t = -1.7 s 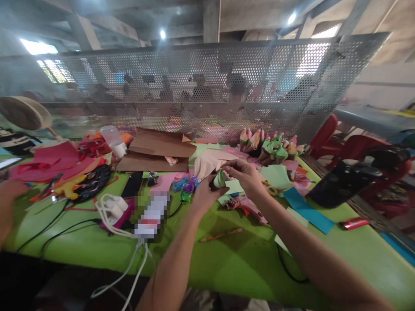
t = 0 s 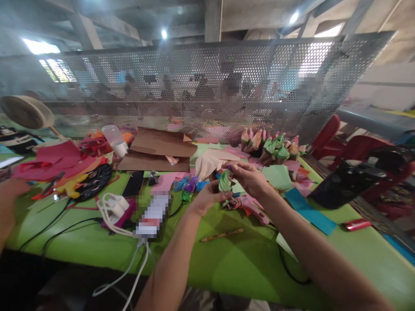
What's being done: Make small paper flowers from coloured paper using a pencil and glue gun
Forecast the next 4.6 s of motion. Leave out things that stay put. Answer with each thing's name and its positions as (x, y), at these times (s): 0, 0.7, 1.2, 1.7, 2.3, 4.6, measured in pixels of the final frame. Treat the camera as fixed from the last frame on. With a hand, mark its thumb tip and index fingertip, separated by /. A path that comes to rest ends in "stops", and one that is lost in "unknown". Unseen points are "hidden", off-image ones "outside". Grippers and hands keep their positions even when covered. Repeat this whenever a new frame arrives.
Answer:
brown paper cone with green swirl top: (225, 182) (223, 181) (222, 180) (223, 181) (209, 173) (210, 210)
left hand: (235, 195)/(234, 185) (236, 193)/(233, 182) (236, 193)/(233, 182) (236, 194)/(234, 182) (221, 179)/(216, 173) (211, 227)/(220, 253)
right hand: (232, 166)/(225, 167) (229, 167)/(227, 165) (227, 170)/(226, 167) (224, 171)/(226, 170) (226, 167)/(225, 166) (265, 248)/(261, 246)

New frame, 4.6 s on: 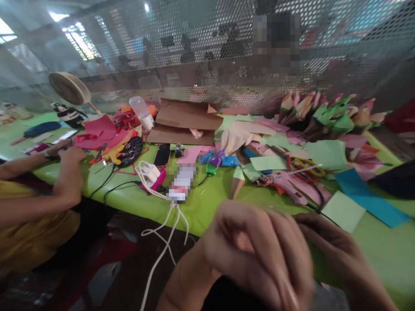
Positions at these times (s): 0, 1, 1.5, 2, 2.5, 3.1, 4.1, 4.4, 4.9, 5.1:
purple clay packet: (217, 158) (214, 154) (213, 153) (209, 150) (215, 140) (237, 150) (238, 153) stops
left hand: (247, 198)/(252, 223) (227, 163)/(234, 150) (213, 157)/(208, 144) (205, 155)/(204, 144) (216, 145)/(208, 127) (242, 158)/(230, 143) (239, 153)/(237, 148) (240, 154)/(239, 151) stops
right hand: (296, 223)/(290, 221) (294, 222)/(286, 219) (305, 221)/(297, 217) (317, 213)/(310, 209) (351, 167)/(337, 150) (234, 156)/(237, 149) (240, 156)/(240, 146) (239, 154)/(240, 152) (239, 156)/(241, 144) (242, 153)/(240, 146)

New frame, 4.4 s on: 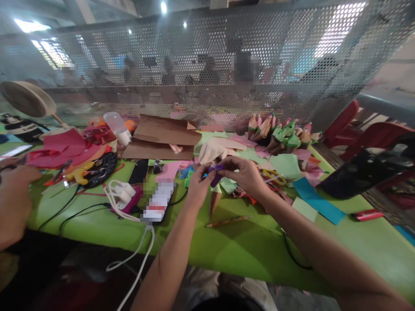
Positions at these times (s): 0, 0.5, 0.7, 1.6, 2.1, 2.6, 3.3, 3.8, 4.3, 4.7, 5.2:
purple clay packet: (216, 172) (217, 170) (216, 172) (213, 175) (211, 175) (212, 174) (213, 173) (212, 173) (208, 174) stops
left hand: (216, 170)/(216, 167) (215, 170)/(215, 168) (216, 171)/(217, 169) (217, 169)/(215, 175) (213, 167)/(213, 172) (213, 168)/(212, 173) (212, 171)/(212, 174) (211, 171)/(211, 174) (210, 167)/(210, 171) stops
right hand: (214, 171)/(216, 168) (215, 173)/(217, 161) (218, 170)/(216, 163) (219, 173)/(219, 173) (216, 170)/(216, 170) (216, 172)/(220, 172) (219, 168)/(222, 170) (228, 161)/(230, 162) (232, 165)/(232, 163) (221, 168)/(215, 170) (220, 171)/(212, 172)

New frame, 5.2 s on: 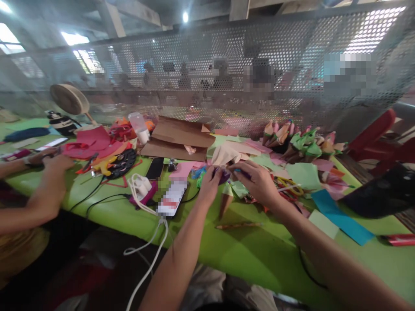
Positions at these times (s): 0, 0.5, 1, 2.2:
purple clay packet: (221, 175) (206, 164) (205, 170) (205, 170)
left hand: (221, 168)/(223, 172) (211, 164)/(208, 161) (226, 156)/(237, 153) (218, 155)/(228, 142)
right hand: (233, 174)/(225, 173) (243, 159)/(235, 163) (241, 175)/(231, 169) (241, 171)/(226, 155)

